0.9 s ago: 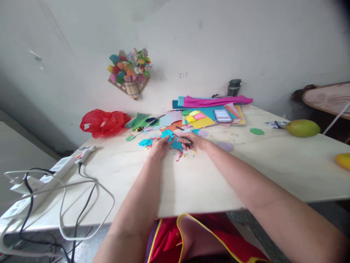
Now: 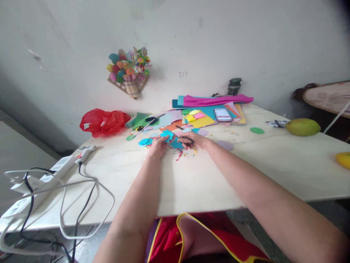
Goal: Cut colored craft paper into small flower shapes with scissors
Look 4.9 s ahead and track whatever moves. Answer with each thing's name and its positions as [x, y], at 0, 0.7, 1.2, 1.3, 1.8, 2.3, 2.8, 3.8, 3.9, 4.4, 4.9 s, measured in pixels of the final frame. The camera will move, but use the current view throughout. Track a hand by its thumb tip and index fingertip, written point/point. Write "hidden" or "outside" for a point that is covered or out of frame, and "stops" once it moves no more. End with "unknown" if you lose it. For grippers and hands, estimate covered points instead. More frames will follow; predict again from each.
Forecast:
blue paper flower cutout: [167, 134] [167, 135] [167, 135] [167, 135] [167, 135] [168, 136] [169, 135] [170, 137] [170, 137] [174, 140] [174, 140]
left hand: [169, 136]/[167, 136] [169, 136]/[166, 136] [169, 136]/[167, 135] [168, 136]/[167, 135] [169, 136]/[167, 136] [170, 136]/[169, 135] [171, 137]/[169, 136] [171, 136]/[168, 137] [171, 136]/[169, 137] [177, 140]/[173, 142] [176, 140]/[174, 141]
right hand: [177, 141]/[182, 144] [178, 141]/[181, 144] [178, 141]/[181, 144] [177, 141]/[181, 144] [177, 141]/[181, 143] [177, 140]/[180, 143] [176, 141]/[178, 142] [177, 139]/[181, 143] [177, 140]/[180, 143] [178, 137]/[178, 130] [178, 139]/[178, 132]

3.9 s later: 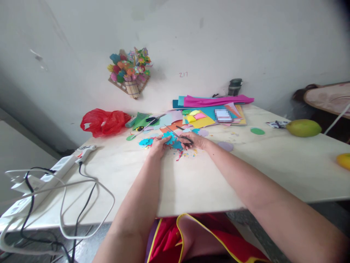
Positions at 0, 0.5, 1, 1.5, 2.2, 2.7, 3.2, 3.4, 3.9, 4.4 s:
left hand: [172, 137]/[169, 137] [177, 141]/[173, 142] [177, 141]/[174, 141] [177, 141]/[175, 142] [171, 135]/[169, 135] stops
right hand: [177, 140]/[180, 143] [178, 138]/[178, 131] [179, 140]/[178, 132] [179, 137]/[179, 130] [175, 137]/[178, 138] [174, 140]/[178, 143] stops

